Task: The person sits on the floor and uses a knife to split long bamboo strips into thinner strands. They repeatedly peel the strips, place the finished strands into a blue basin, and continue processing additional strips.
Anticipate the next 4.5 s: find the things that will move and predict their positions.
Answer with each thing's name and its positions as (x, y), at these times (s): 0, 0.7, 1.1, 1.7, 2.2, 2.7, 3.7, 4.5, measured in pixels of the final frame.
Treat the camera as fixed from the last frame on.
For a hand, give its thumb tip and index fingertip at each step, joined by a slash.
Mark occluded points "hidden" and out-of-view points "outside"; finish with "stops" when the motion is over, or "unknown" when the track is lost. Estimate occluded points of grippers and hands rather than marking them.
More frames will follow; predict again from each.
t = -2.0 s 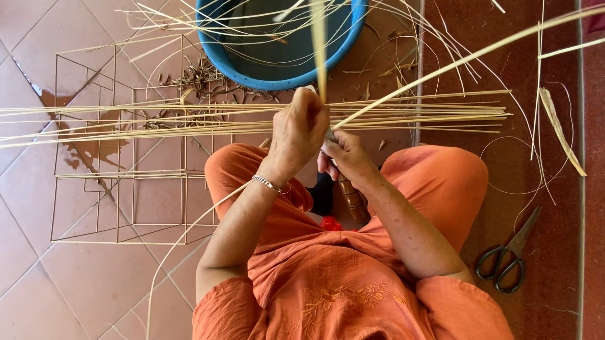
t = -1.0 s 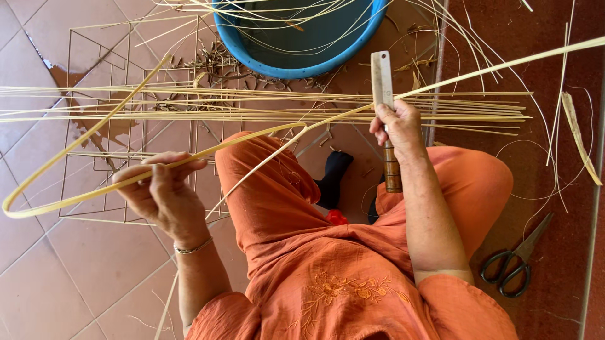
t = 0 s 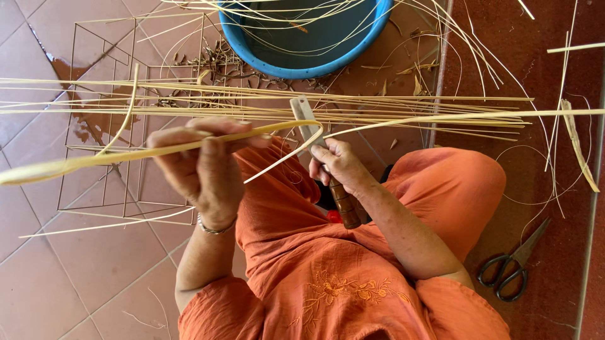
wooden-handled knife: (324, 161) (345, 141) (354, 136) (389, 123) (405, 113) (330, 150) (335, 146) (332, 111)
long bamboo strip: (317, 127) (320, 120) (308, 126) (293, 117) (293, 109) (326, 119) (364, 106) (334, 111)
left hand: (208, 132)/(201, 125) (318, 113)/(317, 113) (251, 118)/(265, 118) (98, 143)/(132, 140) (65, 150)/(101, 143) (170, 140)/(188, 106) (247, 257)/(252, 243) (430, 165)/(437, 140)
right hand: (314, 148)/(309, 153) (336, 127)/(329, 131) (347, 121)/(338, 122) (385, 106)/(378, 107) (411, 94)/(393, 86) (319, 138)/(312, 143) (329, 129)/(319, 136) (331, 116)/(321, 118)

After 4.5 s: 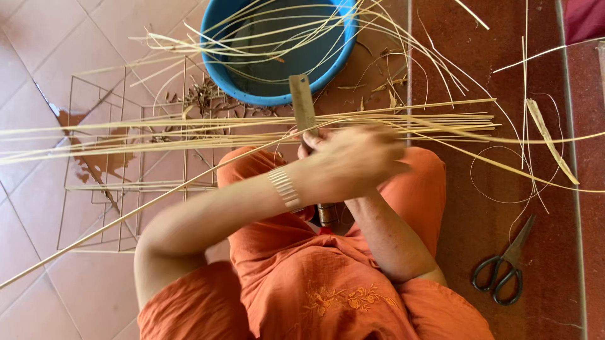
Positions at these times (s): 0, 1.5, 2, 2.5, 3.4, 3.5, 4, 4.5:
wooden-handled knife: (308, 132) (303, 325) (362, 172) (383, 116) (345, 141) (352, 133) (358, 124) (362, 122)
long bamboo strip: (307, 132) (262, 323) (256, 223) (262, 177) (302, 146) (302, 144) (297, 144) (291, 129)
thin bamboo strand: hidden hidden (435, 156) (435, 99) (444, 124) (444, 121) (436, 116) (468, 103)
left hand: (399, 175)/(403, 151) (227, 278)/(215, 257) (235, 215)/(213, 219) (256, 181)/(241, 177) (282, 147)/(277, 142) (286, 144)/(283, 140) (286, 144)/(287, 143) (275, 132)/(278, 129)
right hand: (308, 137)/(299, 140) (329, 294)/(304, 275) (356, 182)/(339, 173) (375, 111)/(364, 110) (338, 141)/(327, 139) (345, 130)/(335, 127) (352, 114)/(345, 113) (356, 109)/(342, 98)

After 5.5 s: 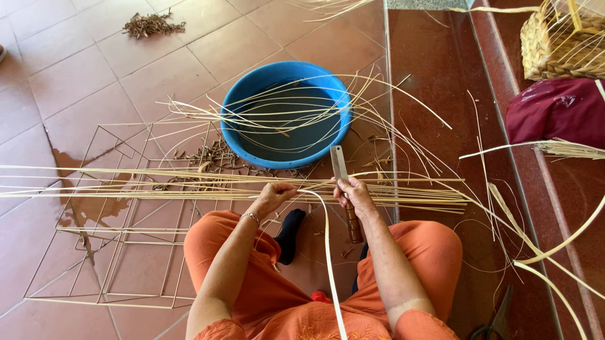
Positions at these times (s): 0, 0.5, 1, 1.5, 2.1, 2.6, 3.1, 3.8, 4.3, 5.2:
wooden-handled knife: (345, 193) (349, 193) (364, 190) (340, 207) (375, 204) (410, 198) (454, 211) (390, 206) (410, 196) (339, 222)
long bamboo strip: (312, 194) (311, 196) (279, 188) (324, 131) (300, 120) (310, 153) (307, 157) (316, 182) (313, 220) (330, 175)
thin bamboo strand: (444, 187) (452, 189) (454, 192) (541, 309) stops
left hand: (296, 193)/(298, 191) (296, 192)/(298, 191) (264, 171)/(267, 178) (212, 161)/(211, 160) (157, 196)/(154, 193) (199, 187)/(199, 179) (360, 202)/(367, 189) (254, 165)/(249, 165) (126, 196)/(125, 185) (331, 111)/(349, 107)
right hand: (340, 181)/(333, 180) (341, 179)/(338, 180) (356, 174)/(352, 175) (332, 202)/(327, 205) (375, 187)/(369, 184) (416, 180)/(403, 175) (470, 199)/(447, 189) (392, 189)/(388, 184) (415, 180)/(401, 173) (322, 214)/(321, 210)

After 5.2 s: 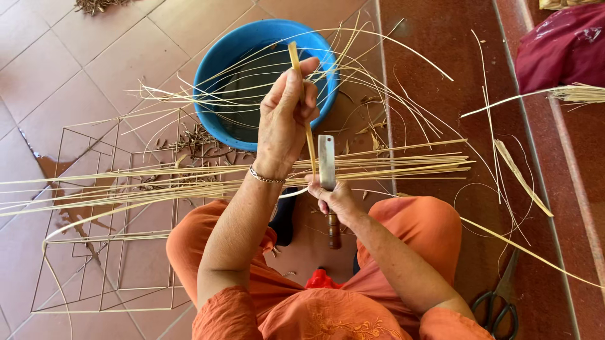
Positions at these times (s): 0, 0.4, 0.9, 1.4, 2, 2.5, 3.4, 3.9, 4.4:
wooden-handled knife: (330, 191) (371, 155) (372, 168) (372, 193) (373, 203) (372, 205) (370, 198) (387, 192) (393, 186)
long bamboo strip: (310, 146) (275, 166) (268, 173) (271, 178) (276, 179) (278, 181) (279, 185) (277, 194) (274, 196)
left hand: (294, 76)/(316, 66) (322, 139)/(341, 136) (338, 162)/(341, 151) (343, 184)/(350, 170) (346, 194)/(354, 183) (348, 199)/(355, 186) (355, 202)/(361, 192) (352, 195)/(362, 185) (352, 190)/(356, 183)
right hand: (311, 185)/(309, 181) (367, 146)/(352, 138) (384, 163)/(356, 142) (386, 198)/(359, 191) (391, 211)/(367, 193) (387, 211)/(364, 196) (388, 207)/(365, 197) (399, 199)/(365, 175) (407, 191)/(374, 165)

